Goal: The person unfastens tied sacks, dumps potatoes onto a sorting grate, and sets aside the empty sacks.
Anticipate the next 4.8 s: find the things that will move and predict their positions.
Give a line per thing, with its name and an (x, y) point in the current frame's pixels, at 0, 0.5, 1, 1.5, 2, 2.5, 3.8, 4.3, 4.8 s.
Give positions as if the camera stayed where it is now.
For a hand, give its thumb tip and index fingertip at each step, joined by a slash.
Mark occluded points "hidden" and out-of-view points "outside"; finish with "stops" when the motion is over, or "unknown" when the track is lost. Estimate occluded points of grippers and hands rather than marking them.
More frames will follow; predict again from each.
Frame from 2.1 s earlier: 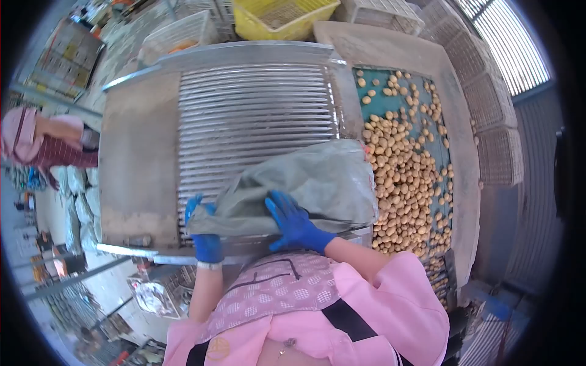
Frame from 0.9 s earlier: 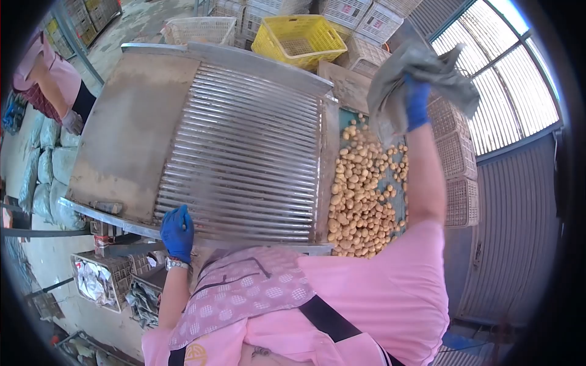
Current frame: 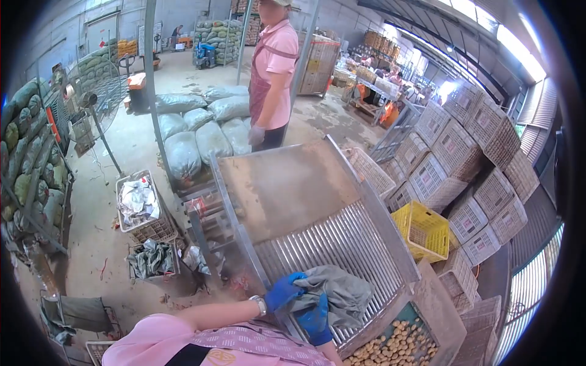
gray-green woven sack: (334, 293) (331, 290) (330, 294) (219, 177) (103, 297) (139, 236) (136, 234) (146, 251) (156, 266)
left hand: (302, 285)/(305, 277) (301, 287)/(309, 282) (324, 285)/(325, 276) (206, 164)/(208, 156) (95, 297)/(91, 290) (136, 245)/(133, 235) (137, 244)/(132, 231) (151, 250)/(147, 252) (154, 267)/(156, 268)
right hand: (320, 292)/(307, 286) (325, 292)/(319, 288) (310, 293)/(314, 286) (287, 287)/(295, 276) (244, 276)/(258, 256) (253, 272)/(265, 262) (251, 269)/(273, 267) stops

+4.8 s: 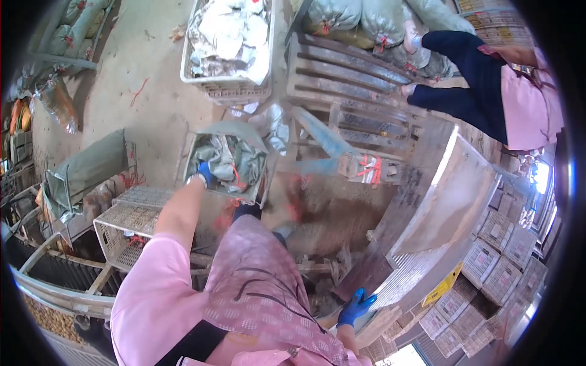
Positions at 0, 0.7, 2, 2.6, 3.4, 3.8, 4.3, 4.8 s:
gray-green woven sack: (224, 165) (230, 157) (253, 214) (253, 214) (253, 214) hidden hidden hidden
red tie string: hidden hidden hidden hidden hidden (413, 315) (395, 320) (393, 324)
left hand: (220, 162)/(222, 161) (231, 163)/(219, 138) (398, 294)/(402, 289) (401, 297)/(404, 292) (402, 301)/(409, 295) (417, 315)/(425, 307) (442, 304)/(449, 297) (393, 324)/(396, 322)
right hand: (359, 291)/(373, 294) (362, 291)/(367, 293) (343, 319)/(348, 314) (333, 325)/(330, 322) (333, 328)/(327, 327) (341, 328)/(342, 324) (387, 317)/(388, 313) (387, 320)/(388, 316)

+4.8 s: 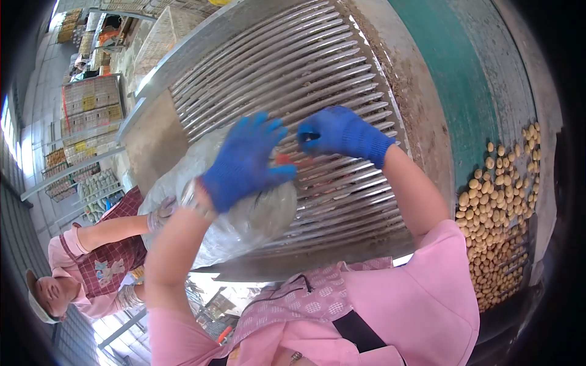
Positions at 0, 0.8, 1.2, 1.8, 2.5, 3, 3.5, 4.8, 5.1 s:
gray-green woven sack: (224, 206) (258, 205) (241, 195) (226, 193) (218, 195) (223, 194) (220, 170) stops
red tie string: (283, 160) (289, 149) (287, 134) (311, 143) hidden hidden hidden hidden hidden
white paper sheet: hidden hidden hidden hidden hidden (331, 180) (376, 200) (292, 326) (239, 317)
small knife: (309, 137) (302, 181) (287, 166) (307, 183) (330, 204) hidden hidden hidden hidden
left hand: (283, 163)/(284, 129) (285, 141)/(293, 139) (285, 125)/(292, 123) (302, 129)/(302, 96) (301, 199)/(299, 187) (308, 267)/(302, 260) (268, 272)/(266, 266) (293, 320)/(292, 316) (241, 313)/(241, 309)
right hand: (306, 147)/(303, 140) (313, 209)/(304, 187) (287, 170)/(296, 175) (350, 143)/(352, 155) (315, 218)/(315, 202) (361, 211)/(364, 197) (374, 193)/(372, 185) (312, 283)/(311, 276) (321, 265)/(316, 259)

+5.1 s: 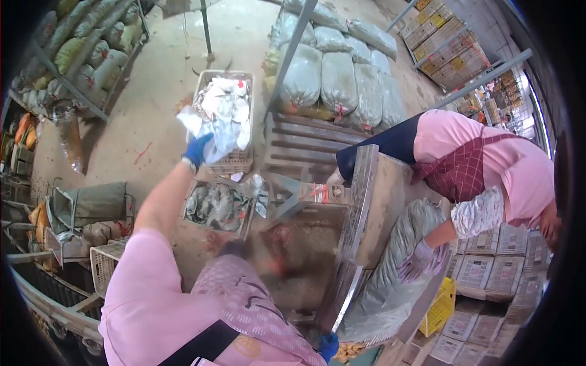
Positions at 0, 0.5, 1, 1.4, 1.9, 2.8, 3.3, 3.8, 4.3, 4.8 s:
gray-green woven sack: (398, 274) (398, 274) (398, 274) (368, 269) (374, 294) (331, 327) (334, 341) (342, 343) (338, 334) (338, 333)
left hand: (210, 136)/(214, 133) (205, 140)/(208, 143) (330, 288)/(342, 283) (336, 332)/(335, 324) (332, 325)/(325, 318) (343, 316)/(339, 308) (347, 355)/(363, 350) (350, 351)/(370, 344) (353, 336)/(364, 328) (351, 333)/(362, 325)
right hand: (322, 337)/(327, 334) (321, 339)/(322, 340) (324, 353)/(327, 350) (336, 329)/(332, 326) (340, 359)/(338, 354) outside (338, 365)/(352, 363) outside/(356, 365) (354, 361)/(359, 364) (341, 365)/(343, 364)

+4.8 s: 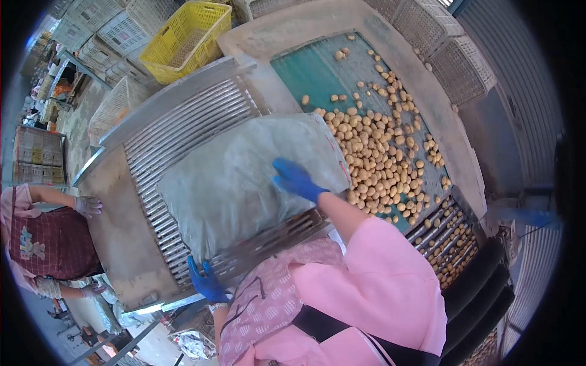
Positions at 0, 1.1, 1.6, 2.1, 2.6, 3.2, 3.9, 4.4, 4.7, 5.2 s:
gray-green woven sack: (252, 178) (249, 165) (213, 175) (215, 171) (207, 177) (171, 247) (165, 265) (166, 265) (155, 286) (154, 273)
left hand: (204, 264)/(189, 258) (204, 254)/(188, 249) (199, 253)/(182, 249) (198, 249)/(181, 245) (190, 257)/(184, 252) (189, 267)/(182, 259) (190, 274)/(182, 266) (187, 275)/(179, 266) (181, 283)/(171, 273) (186, 271)/(183, 261)
right hand: (276, 177)/(277, 162) (314, 139)/(310, 138) (250, 183)/(255, 157) (251, 176)/(253, 153) (201, 252)/(183, 247) (196, 254)/(186, 250) (195, 256)/(184, 252) (194, 259)/(183, 255) (197, 259)/(186, 257) (198, 245)/(194, 240)

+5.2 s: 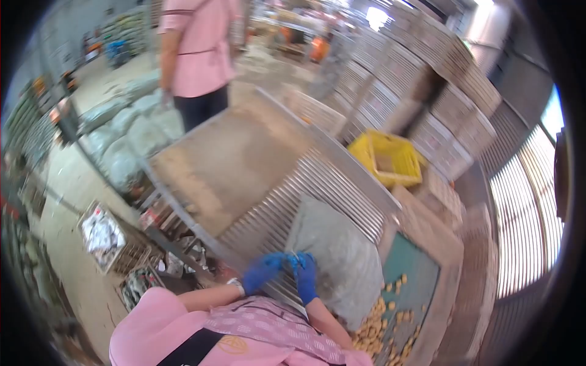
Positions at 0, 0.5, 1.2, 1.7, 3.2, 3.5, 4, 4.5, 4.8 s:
gray-green woven sack: (337, 258) (344, 260) (417, 226) (383, 253) (394, 227) (245, 247) (251, 270) (108, 279) (116, 303)
left hand: (281, 265)/(286, 259) (297, 208)/(302, 216) (394, 184)/(397, 186) (327, 240)/(333, 241) (232, 277)/(233, 263) (243, 270)/(235, 248) (219, 322)/(224, 301) (104, 295)/(112, 288) (116, 308)/(114, 301)
right hand: (293, 264)/(294, 259) (313, 287)/(312, 282) (463, 234)/(457, 230) (368, 271)/(378, 263) (360, 221)/(369, 208) (241, 300)/(237, 286) (273, 257)/(273, 233) (112, 272)/(109, 261) (140, 319)/(138, 315)

